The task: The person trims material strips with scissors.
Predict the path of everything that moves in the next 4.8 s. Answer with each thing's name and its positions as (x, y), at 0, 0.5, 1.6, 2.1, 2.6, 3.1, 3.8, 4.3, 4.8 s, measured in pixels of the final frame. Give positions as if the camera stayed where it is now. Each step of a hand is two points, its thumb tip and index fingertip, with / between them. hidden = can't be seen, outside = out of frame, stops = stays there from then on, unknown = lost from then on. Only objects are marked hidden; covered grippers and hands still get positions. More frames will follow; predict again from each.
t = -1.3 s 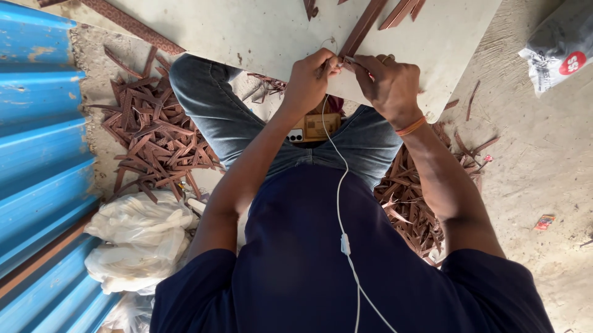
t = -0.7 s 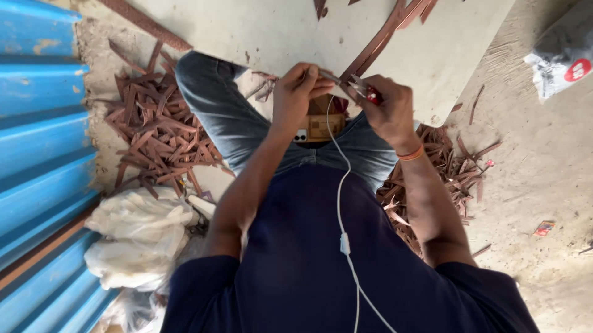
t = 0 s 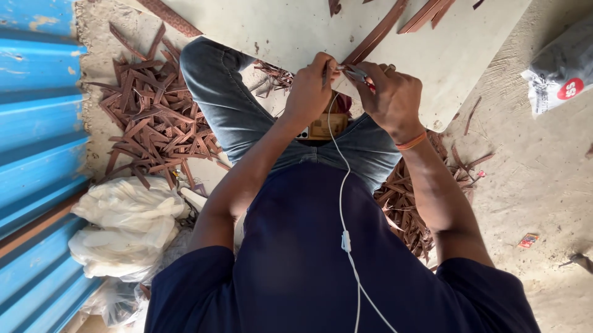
red-handled thread snips: (360, 77) (359, 79) (336, 118) (396, 97) (417, 95) (448, 84) (441, 72) (480, 74) (417, 89)
brown leather strap piece: hidden hidden hidden hidden (458, 7) (341, 59) (366, 63) (380, 48) (373, 46)
left hand: (331, 65)/(330, 65) (324, 61)/(329, 63) (355, 107)/(355, 100) unknown
right hand: (354, 75)/(358, 68) (353, 77)/(359, 69) (312, 110)/(313, 86) (386, 89)/(382, 81) (410, 88)/(400, 80) (460, 74)/(425, 71) (421, 66)/(415, 67) (460, 61)/(464, 47) (403, 78)/(410, 64)

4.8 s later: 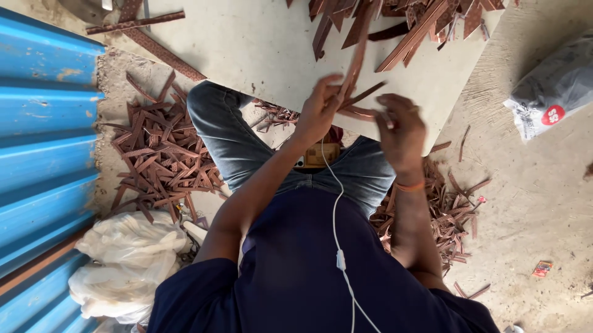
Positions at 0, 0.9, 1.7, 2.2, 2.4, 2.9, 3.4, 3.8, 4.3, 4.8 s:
red-handled thread snips: (389, 120) (366, 118) (398, 110) (366, 125) (369, 121) (371, 117) (366, 115) (362, 112) stops
left hand: (338, 92)/(337, 74) (342, 107)/(342, 95) (347, 115)/(346, 104) (345, 120)/(348, 103) (344, 118)/(348, 107) (339, 107)/(341, 107) (342, 107)/(342, 105) (344, 108)/(341, 107) (343, 109)/(341, 108) (339, 113)/(339, 106)
right hand: (376, 111)/(381, 99) (356, 116)/(363, 109) (379, 103)/(378, 105) (349, 123)/(351, 115) (357, 118)/(361, 110) (357, 117)/(368, 113) (362, 113)/(367, 107) (358, 110)/(361, 108) stops

